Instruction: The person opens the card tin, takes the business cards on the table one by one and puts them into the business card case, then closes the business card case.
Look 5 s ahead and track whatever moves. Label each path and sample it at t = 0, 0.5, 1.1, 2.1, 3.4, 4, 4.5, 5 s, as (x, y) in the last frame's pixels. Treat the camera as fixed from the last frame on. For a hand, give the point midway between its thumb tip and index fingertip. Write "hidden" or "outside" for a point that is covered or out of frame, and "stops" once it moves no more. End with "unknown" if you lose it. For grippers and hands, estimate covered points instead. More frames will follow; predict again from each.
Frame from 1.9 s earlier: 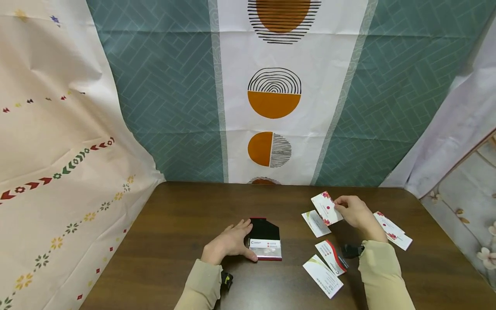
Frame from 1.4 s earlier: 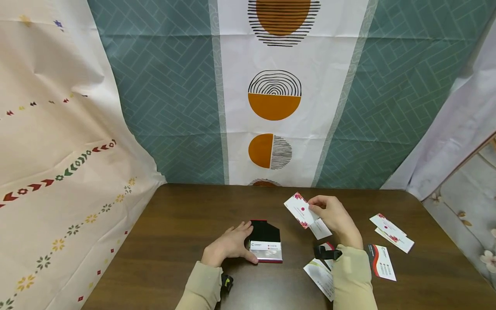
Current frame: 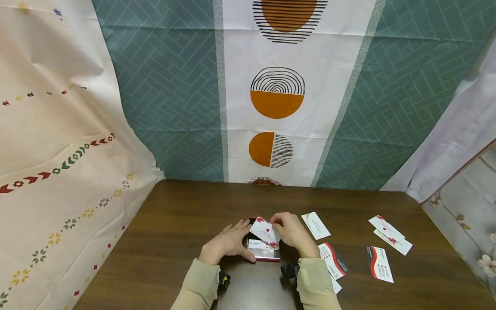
white business card with red flowers: (265, 232) (262, 238) (262, 243) (259, 245) (264, 246) stops
right hand: (269, 226) (267, 231) (264, 239) (262, 242) (321, 206) (370, 221) (388, 233) (393, 234)

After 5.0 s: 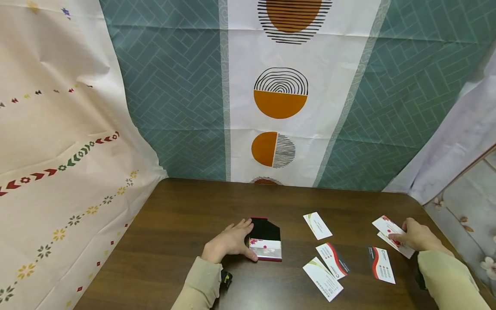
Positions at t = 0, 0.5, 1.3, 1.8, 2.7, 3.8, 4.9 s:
white business card with red flowers: (389, 229) (383, 223) (339, 215) (312, 222) (279, 227) (266, 237) (262, 244)
right hand: (396, 235) (392, 224) (345, 217) (316, 221) (284, 224) (269, 230) (268, 243)

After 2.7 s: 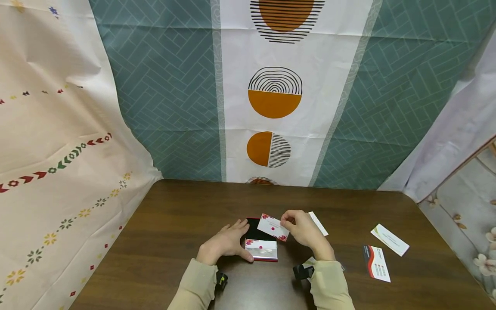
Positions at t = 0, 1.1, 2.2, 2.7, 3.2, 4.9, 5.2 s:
white business card with red flowers: (274, 227) (261, 237) (258, 244) stops
white business card with yellow-green curve: (319, 224) (319, 224) (319, 224) (319, 224) (319, 224) (308, 224) (302, 221)
right hand: (279, 224) (265, 231) (264, 243) (269, 234) (300, 221) (316, 224) (309, 221)

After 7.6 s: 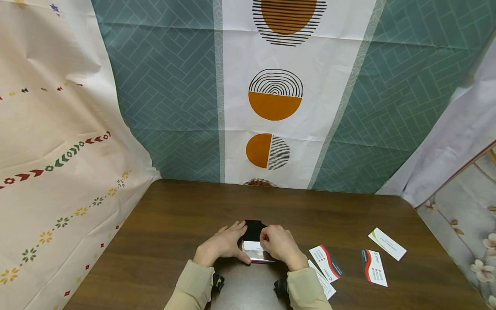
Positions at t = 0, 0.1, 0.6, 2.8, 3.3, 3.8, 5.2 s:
white business card with yellow-green curve: (387, 244) (387, 244) (387, 244) (387, 244) (387, 243) (378, 235) (284, 223)

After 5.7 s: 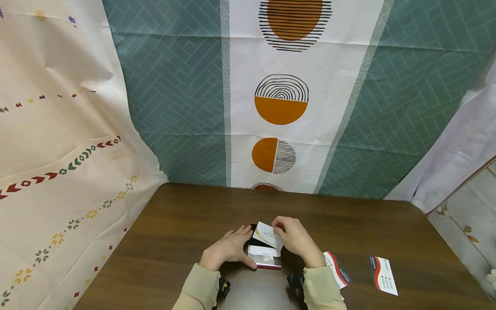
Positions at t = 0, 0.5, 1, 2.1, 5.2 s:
white business card with yellow-green curve: (268, 236) (265, 244) (263, 247) (260, 252) (262, 252)
right hand: (271, 230) (266, 236) (266, 242) (265, 249) unknown

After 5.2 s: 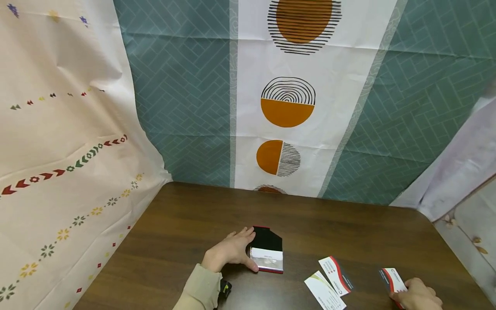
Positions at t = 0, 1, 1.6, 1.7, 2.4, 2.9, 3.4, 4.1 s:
business card with red and dark wave: hidden (368, 263) (329, 241) (320, 239) (287, 231) (273, 235) (267, 244) (264, 251)

